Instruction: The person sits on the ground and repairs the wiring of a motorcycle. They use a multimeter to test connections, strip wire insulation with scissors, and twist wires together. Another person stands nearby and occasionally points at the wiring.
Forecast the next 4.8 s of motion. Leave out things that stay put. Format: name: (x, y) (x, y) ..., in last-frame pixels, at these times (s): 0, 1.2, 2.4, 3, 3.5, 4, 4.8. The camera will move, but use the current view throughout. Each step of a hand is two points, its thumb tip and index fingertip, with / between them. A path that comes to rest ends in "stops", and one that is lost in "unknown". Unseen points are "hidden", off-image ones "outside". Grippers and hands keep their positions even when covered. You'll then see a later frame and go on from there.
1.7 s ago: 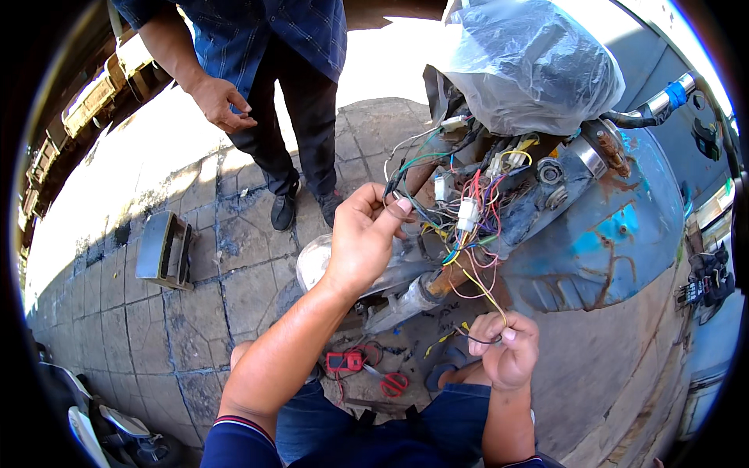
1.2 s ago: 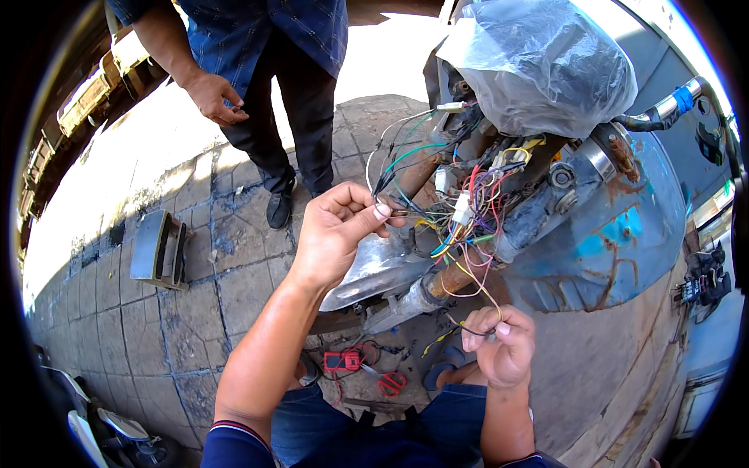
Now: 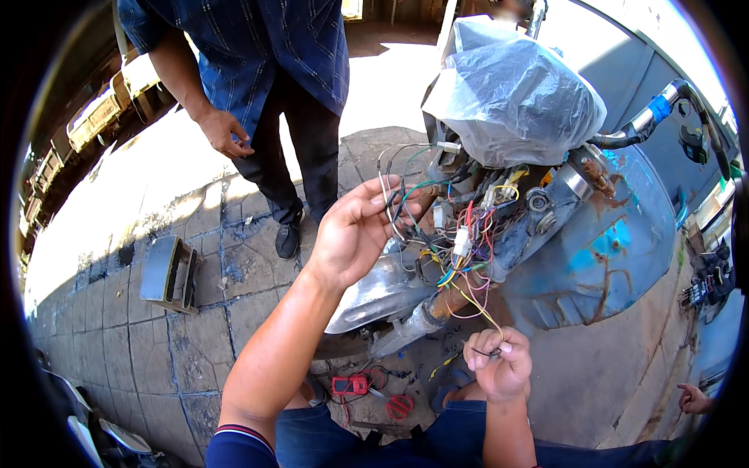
black, white and green wire bunch: (394, 197) (394, 128) (389, 169) (396, 200) (399, 138) (371, 168) (389, 108)
left hand: (378, 199)/(398, 180) (397, 97)/(402, 92) (443, 137)/(436, 125) (423, 163)/(425, 161) (419, 83)/(429, 87) (411, 153)/(404, 149) (394, 83)/(389, 85)
right hand: (507, 345)/(488, 353) (498, 347)/(478, 348) (496, 347)/(477, 347) (497, 347)/(478, 347) (499, 349)/(481, 348) (500, 350)/(481, 350) (494, 347)/(473, 344)

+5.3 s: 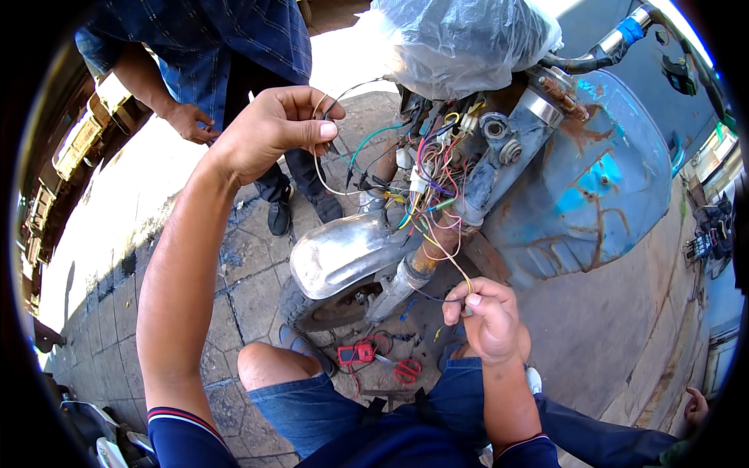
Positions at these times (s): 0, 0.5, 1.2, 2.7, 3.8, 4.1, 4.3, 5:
black, white and green wire bunch: (325, 131) (326, 147) (332, 116) (361, 144) (336, 141) (336, 142) (336, 136) (345, 147)
yellow wires with black lead: (462, 274) (441, 289) (409, 257) (406, 259) (358, 256) stops
left hand: (340, 131)/(339, 118) (341, 133)/(333, 131) (343, 116)/(344, 109) (359, 150)/(362, 149) (320, 128)/(346, 134) (323, 131)/(344, 134) (331, 139)/(343, 138) (348, 163)/(344, 159)
right hand: (469, 299)/(451, 296) (445, 303)/(432, 296) (441, 298)/(433, 294) (462, 308)/(452, 306) (458, 285)/(464, 256) (395, 205)/(392, 174) (365, 155)/(361, 131) (364, 140)/(370, 116)

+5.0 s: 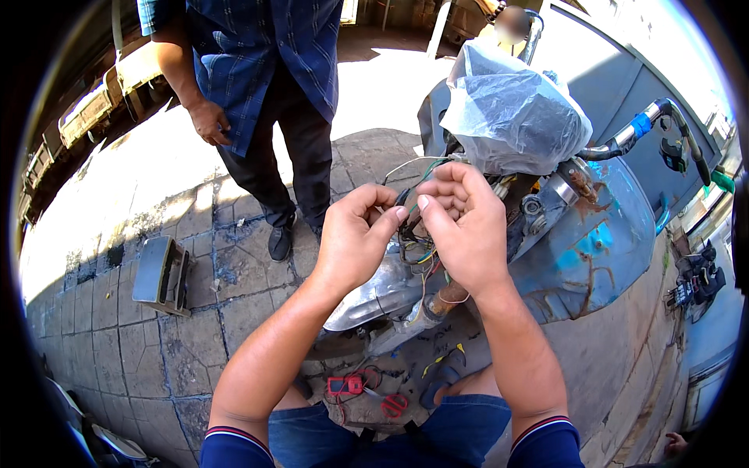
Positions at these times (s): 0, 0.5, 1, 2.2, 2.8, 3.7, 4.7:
black, white and green wire bunch: (404, 199) (412, 207) (417, 212) (418, 213) (407, 226) (389, 233) (391, 221)
left hand: (402, 213)/(397, 209) (404, 215)/(400, 211) (407, 222)/(407, 224) (400, 227)/(402, 231) (397, 244)/(402, 236) (374, 249)/(378, 245) (371, 260)/(375, 253)
right hand: (426, 197)/(431, 176) (428, 194)/(426, 205) (438, 192)/(429, 216) (441, 196)/(437, 216) (473, 223)/(438, 222) (455, 293)/(467, 301) (447, 167)/(439, 166)

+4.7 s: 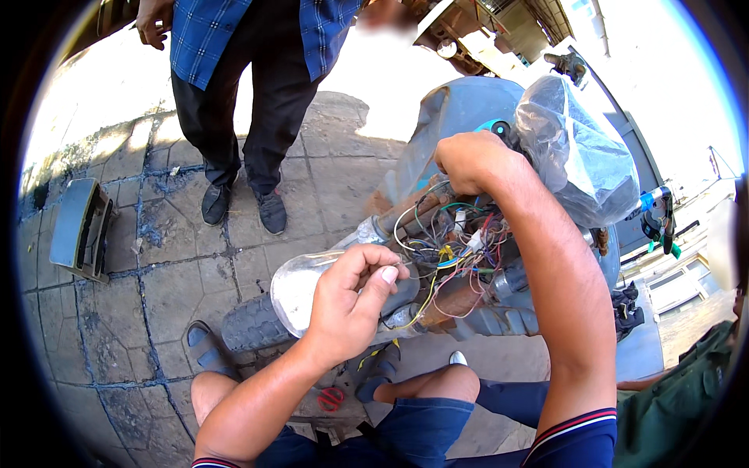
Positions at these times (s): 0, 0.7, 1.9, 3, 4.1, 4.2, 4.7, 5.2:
red-handled scissors: (329, 398) (329, 398) (329, 398) (329, 398) hidden hidden (354, 393) (490, 334)
black, white and green wire bunch: (404, 222) (422, 208) hidden (489, 218) (486, 217) (508, 215) (483, 217) (497, 256)
left hand: (392, 272)/(396, 264) (410, 266)/(413, 258) (541, 234)/(535, 225) (491, 247)/(481, 221) (479, 259)/(479, 244) (497, 258)/(498, 243) (481, 229)/(475, 222) (492, 261)/(489, 254)
right hand: (469, 175)/(456, 169) (501, 196)/(503, 185) (412, 379)/(412, 374) (309, 396)/(310, 394) (315, 393)/(316, 391) (315, 385)/(317, 384) (356, 408)/(357, 387) (471, 355)/(503, 323)

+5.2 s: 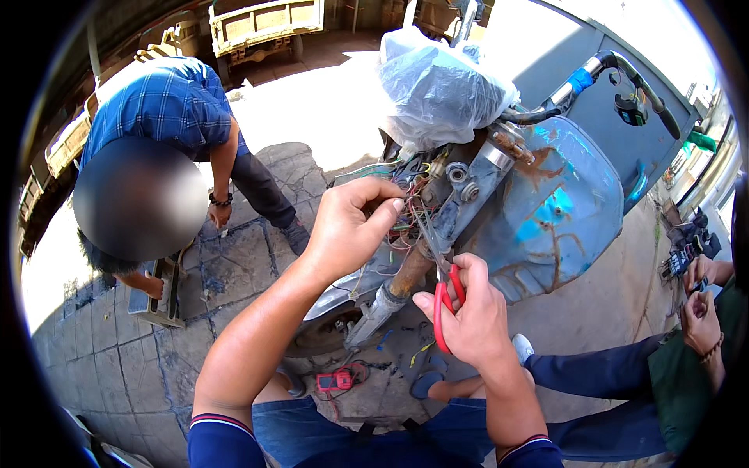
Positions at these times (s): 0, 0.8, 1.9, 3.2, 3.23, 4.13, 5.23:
red-handled scissors: (444, 278) (424, 267) (429, 271) (443, 293) (440, 295) (393, 378) (395, 387)
black, white and green wire bunch: (404, 197) (403, 190) (406, 199) (402, 192) (403, 193) (399, 208) (391, 211)
left hand: (395, 202)/(398, 198) (402, 200)/(404, 203) (407, 213)/(406, 215) (381, 198)/(397, 196) (379, 194)/(399, 194) (388, 206)/(395, 185) (378, 210)/(381, 183)
right hand: (417, 300)/(460, 265) (402, 274)/(429, 254) (413, 280)/(442, 261) (451, 293)/(419, 283) (438, 308)/(419, 286) (390, 387)/(409, 371) (406, 207)/(403, 212)

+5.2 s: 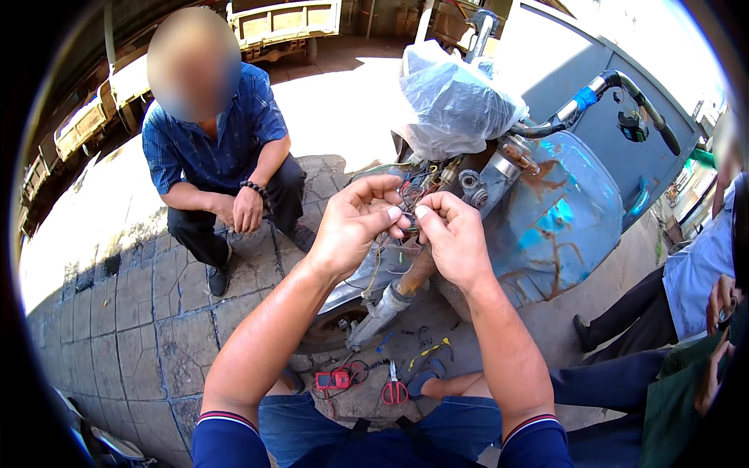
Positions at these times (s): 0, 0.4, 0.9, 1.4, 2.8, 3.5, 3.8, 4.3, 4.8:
left hand: (395, 210)/(399, 185) (397, 210)/(394, 195) (396, 207)/(398, 193) (399, 208)/(398, 194) (387, 210)/(386, 195) (401, 217)/(400, 200) stops
right hand: (421, 208)/(417, 213) (415, 215)/(411, 216) (421, 221)/(422, 203) (412, 217)/(409, 219) (399, 216)/(395, 223) (412, 219)/(410, 232) (426, 220)/(427, 209) (423, 219)/(421, 212) (421, 221)/(417, 231)

